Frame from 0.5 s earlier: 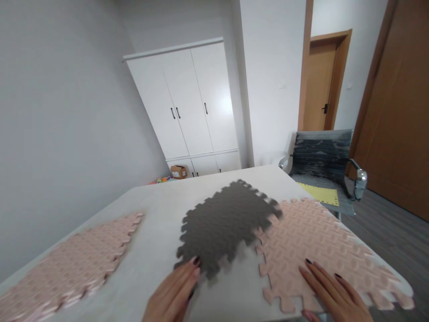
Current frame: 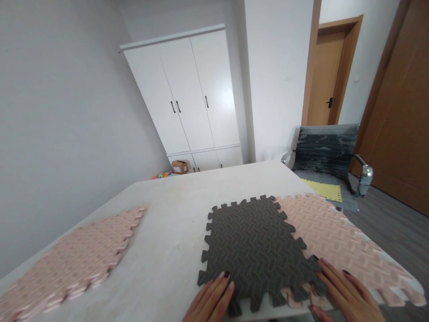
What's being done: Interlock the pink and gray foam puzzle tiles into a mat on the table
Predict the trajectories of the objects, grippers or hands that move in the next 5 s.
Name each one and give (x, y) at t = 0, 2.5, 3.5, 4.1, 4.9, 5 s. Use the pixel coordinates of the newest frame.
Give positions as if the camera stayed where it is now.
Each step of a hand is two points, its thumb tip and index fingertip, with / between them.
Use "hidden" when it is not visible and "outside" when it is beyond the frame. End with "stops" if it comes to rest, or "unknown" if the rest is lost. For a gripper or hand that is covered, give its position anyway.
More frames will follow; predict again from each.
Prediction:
dark gray foam puzzle tile: (249, 238) (218, 242) (219, 243) (219, 242) (220, 246) (220, 246)
pink foam puzzle tile: (330, 236) (313, 235) stops
left hand: (226, 305)/(241, 287) (222, 299)/(240, 277) (239, 294)/(239, 270) (229, 287)/(240, 267) (233, 295)/(243, 278) (235, 296)/(244, 278)
right hand: (314, 308)/(315, 277) (311, 290)/(309, 259) stops

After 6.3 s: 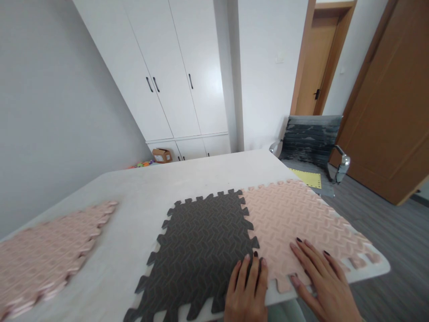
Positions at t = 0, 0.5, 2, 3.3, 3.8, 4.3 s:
pink foam puzzle tile: (47, 252) (47, 252) (47, 252) (47, 252) (141, 206) (224, 164)
left hand: (266, 287)/(268, 265) (274, 287)/(263, 250) (269, 291)/(259, 253) unknown
right hand: (294, 276)/(292, 247) (296, 279)/(293, 248) (234, 220)/(235, 205) unknown

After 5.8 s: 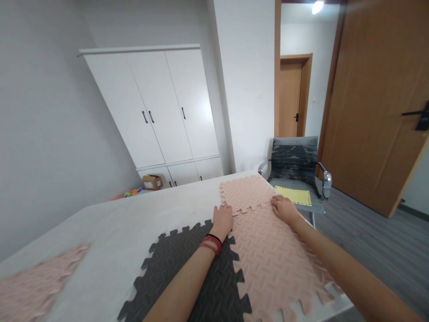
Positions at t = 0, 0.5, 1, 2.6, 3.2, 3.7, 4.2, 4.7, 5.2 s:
pink foam puzzle tile: (27, 292) (27, 292) (27, 292) (27, 292) (27, 292) (27, 292) (71, 225) (201, 204) (196, 206)
left hand: (235, 217)/(231, 211) (245, 221)/(242, 212) (254, 223)/(249, 216) (257, 221)/(252, 213) (163, 241)/(169, 241) unknown
right hand: (274, 205)/(271, 204) (274, 206)/(271, 203) (277, 205)/(278, 202) (267, 208)/(262, 207) (266, 212)/(263, 209) stops

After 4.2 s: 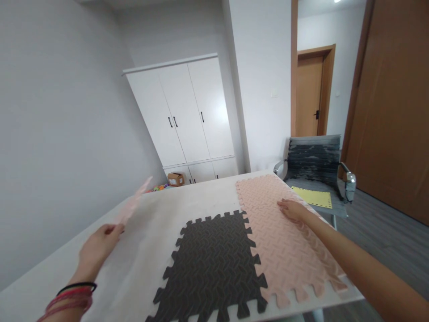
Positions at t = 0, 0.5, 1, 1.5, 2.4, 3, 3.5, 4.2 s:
pink foam puzzle tile: (133, 204) (221, 196) (216, 198) stops
left hand: (131, 220)/(128, 225) (197, 215)/(195, 214) (189, 219)/(190, 217) (194, 216)/(191, 216) (193, 218)/(194, 217) (215, 219)/(213, 216) (219, 223)/(215, 217) (222, 215)/(217, 211)
right hand: (282, 208)/(278, 203) (281, 208)/(278, 202) (281, 208)/(278, 202) (282, 208)/(278, 203) (281, 207)/(279, 202) (282, 208)/(278, 203) (234, 218)/(230, 214) (234, 214)/(231, 212)

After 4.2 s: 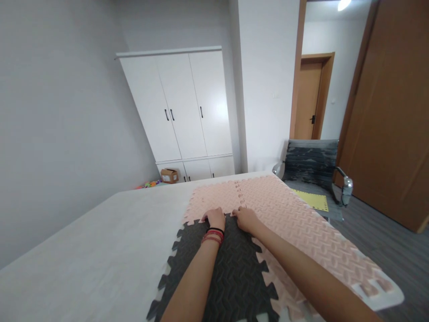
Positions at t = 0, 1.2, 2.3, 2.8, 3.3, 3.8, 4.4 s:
dark gray foam puzzle tile: (220, 259) (214, 245) (219, 249) stops
pink foam puzzle tile: (298, 243) (285, 238) (284, 246) stops
left hand: (224, 216)/(218, 212) (199, 212)/(193, 209) (214, 200)/(211, 194) (240, 195)/(238, 189) (241, 193)/(238, 189) (241, 189)/(238, 184) (240, 187)/(237, 183)
right hand: (238, 216)/(234, 213) (294, 196)/(294, 192) (290, 200)/(290, 195) stops

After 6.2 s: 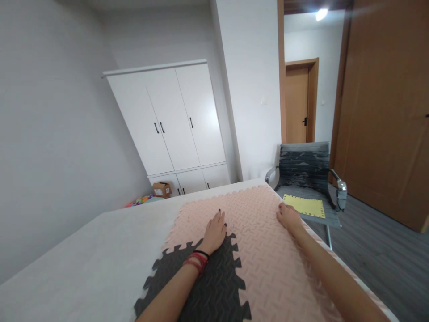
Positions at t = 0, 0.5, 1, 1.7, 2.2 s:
left hand: (223, 228)/(224, 217) (219, 250)/(220, 239) (203, 253)/(198, 242) (181, 259)/(177, 247) (183, 261)/(178, 249)
right hand: (280, 211)/(280, 209) (280, 211)/(281, 209) (280, 211)/(281, 209) (280, 211)/(280, 208) (276, 224)/(270, 215)

